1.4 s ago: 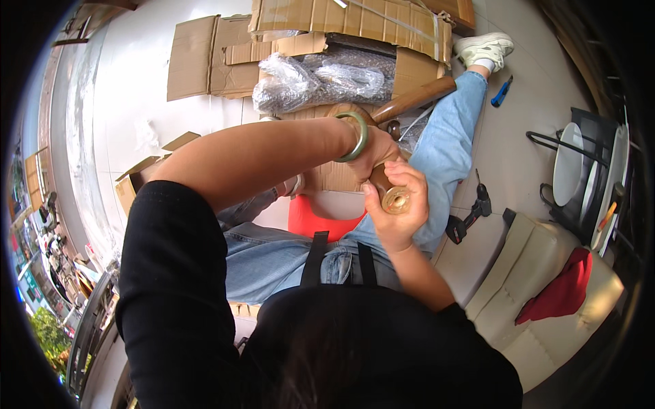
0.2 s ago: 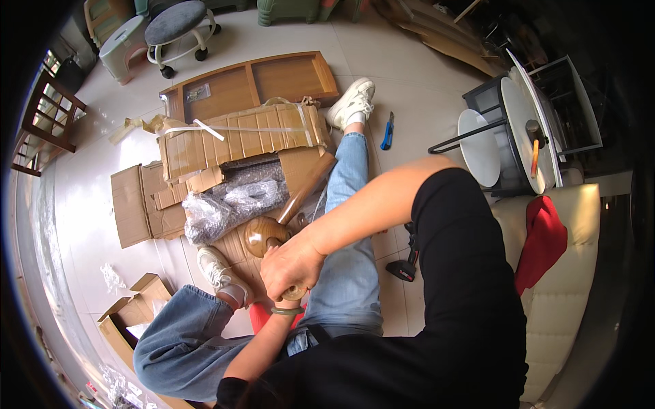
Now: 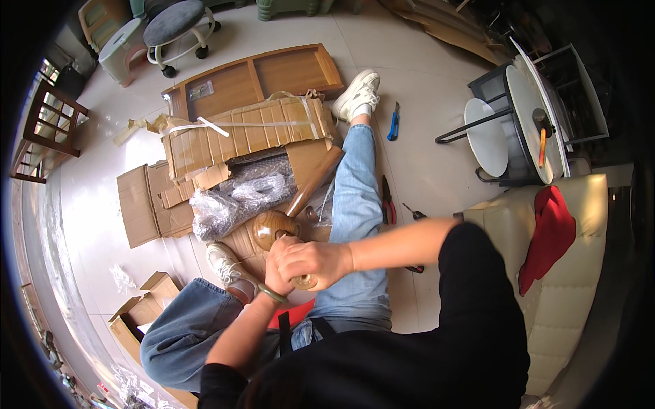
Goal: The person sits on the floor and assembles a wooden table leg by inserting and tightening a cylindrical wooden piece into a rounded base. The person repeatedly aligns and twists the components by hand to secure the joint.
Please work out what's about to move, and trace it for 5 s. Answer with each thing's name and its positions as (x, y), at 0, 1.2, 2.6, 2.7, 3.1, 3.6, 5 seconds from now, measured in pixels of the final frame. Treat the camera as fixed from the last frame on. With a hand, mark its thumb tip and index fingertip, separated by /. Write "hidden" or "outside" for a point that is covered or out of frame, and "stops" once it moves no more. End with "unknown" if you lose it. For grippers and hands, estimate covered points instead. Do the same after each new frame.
left hand: (309, 268)/(303, 250) (299, 275)/(303, 258) (302, 276)/(307, 260) (293, 278)/(301, 263) (307, 269)/(289, 253) (295, 271)/(305, 257) (312, 270)/(313, 251)
right hand: (296, 284)/(290, 282) (291, 285)/(291, 271) (289, 277)/(290, 273) (285, 273)/(289, 264) (306, 294)/(288, 295) (284, 282)/(291, 261) (297, 285)/(295, 274)

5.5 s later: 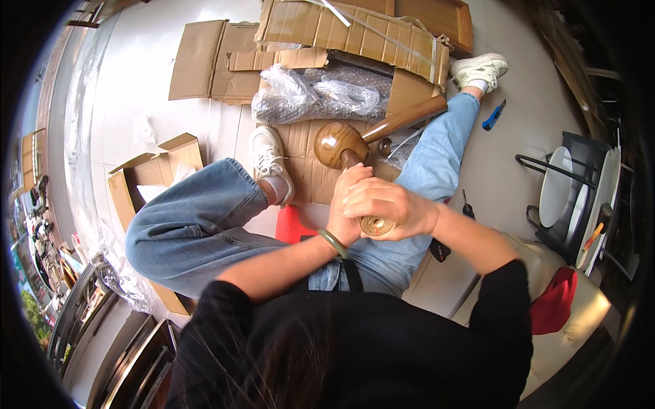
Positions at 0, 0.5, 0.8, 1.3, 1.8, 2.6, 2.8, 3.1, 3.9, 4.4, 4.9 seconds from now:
cylindrical wooden leg with brass end fitting: (364, 196) (369, 194) (363, 192) (370, 193) (356, 188) (365, 179) (369, 185) (374, 177) (364, 197) (363, 194) (370, 174)
left hand: (382, 204)/(378, 176) (358, 202)/(378, 185) (384, 196)/(376, 168) (352, 203)/(378, 186) (370, 198)/(374, 172) (375, 190)/(377, 164) (364, 193)/(380, 175) (380, 188)/(382, 159) (379, 244)/(374, 198) (372, 242)/(373, 201) (346, 158)/(364, 169)
right hand: (365, 226)/(356, 212) (350, 200)/(377, 188) (367, 218)/(355, 207) (349, 201)/(377, 188) (353, 212)/(351, 206) (360, 202)/(356, 194) (354, 191)/(374, 182) (361, 193)/(394, 174) (370, 256)/(378, 238) (360, 254)/(372, 240) (381, 216)/(385, 201)

